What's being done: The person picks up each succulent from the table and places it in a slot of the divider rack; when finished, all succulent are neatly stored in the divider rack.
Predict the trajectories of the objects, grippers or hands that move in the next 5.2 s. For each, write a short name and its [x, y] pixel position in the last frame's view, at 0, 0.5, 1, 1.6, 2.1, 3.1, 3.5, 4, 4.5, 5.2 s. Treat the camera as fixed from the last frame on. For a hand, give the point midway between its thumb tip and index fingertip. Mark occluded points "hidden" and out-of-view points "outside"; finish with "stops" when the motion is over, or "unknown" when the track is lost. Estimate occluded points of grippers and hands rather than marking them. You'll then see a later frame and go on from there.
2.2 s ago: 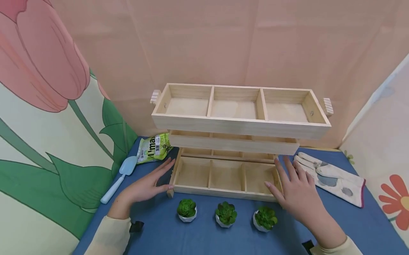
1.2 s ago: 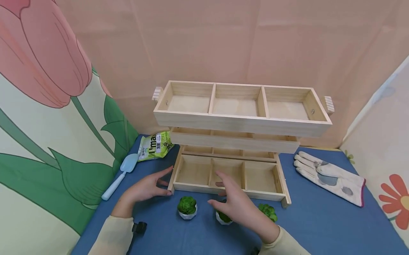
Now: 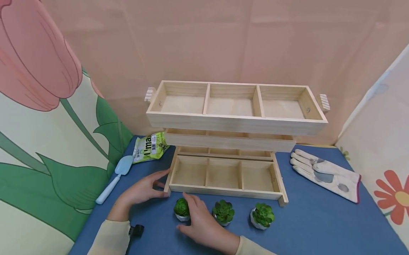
small green succulent in white pot: [182, 209] [182, 209] [184, 209] [184, 209] [184, 209] [183, 207] [184, 202] [184, 196] [186, 183] [187, 173]
right hand: [177, 209] [179, 208] [180, 207] [180, 209] [180, 211] [178, 208] [179, 202] [179, 196] [181, 183] [184, 174]

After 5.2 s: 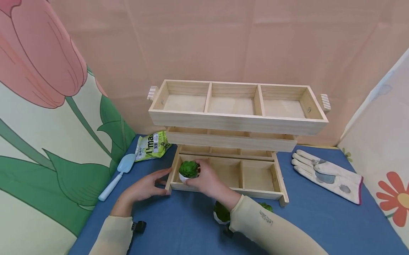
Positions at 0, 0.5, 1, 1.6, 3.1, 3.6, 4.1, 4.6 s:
right hand: [185, 172] [183, 169] [184, 169] [183, 172] [184, 163] [188, 160] [208, 166] [221, 184]

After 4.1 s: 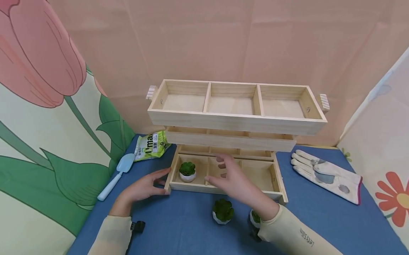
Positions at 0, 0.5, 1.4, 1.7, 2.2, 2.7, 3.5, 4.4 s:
dark green succulent in white pot: [223, 212] [223, 212] [223, 212] [223, 212] [224, 212] [224, 212] [222, 211] [222, 196]
right hand: [207, 166] [220, 184] [218, 207] [218, 209] [218, 212] [219, 212] [218, 212] [216, 197]

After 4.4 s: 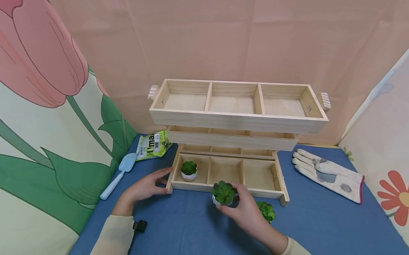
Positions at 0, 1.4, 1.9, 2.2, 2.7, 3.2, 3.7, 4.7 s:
dark green succulent in white pot: [223, 195] [224, 166] [223, 167] [223, 167] [220, 168] [221, 169] stops
right hand: [217, 195] [221, 169] [221, 169] [219, 170] [216, 173] [218, 172] [218, 171] [227, 167]

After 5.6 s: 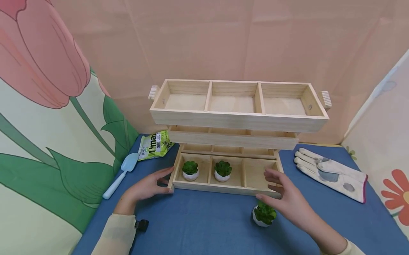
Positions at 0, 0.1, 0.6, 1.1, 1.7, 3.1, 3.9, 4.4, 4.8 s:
bright green succulent in white pot: [264, 214] [264, 214] [264, 214] [264, 214] [264, 214] [264, 214] [266, 202] [267, 192] [266, 183]
right hand: [258, 181] [261, 184] [269, 196] [266, 210] [262, 212] [260, 215] [262, 203] [264, 192] [262, 183]

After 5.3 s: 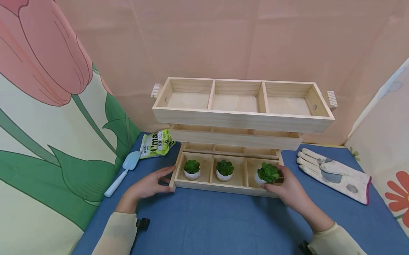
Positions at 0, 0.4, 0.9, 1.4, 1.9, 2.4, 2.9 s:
bright green succulent in white pot: [267, 175] [265, 170] [262, 170] stops
right hand: [264, 175] [261, 172] [258, 171] [255, 172] [254, 171] [255, 172] [262, 168]

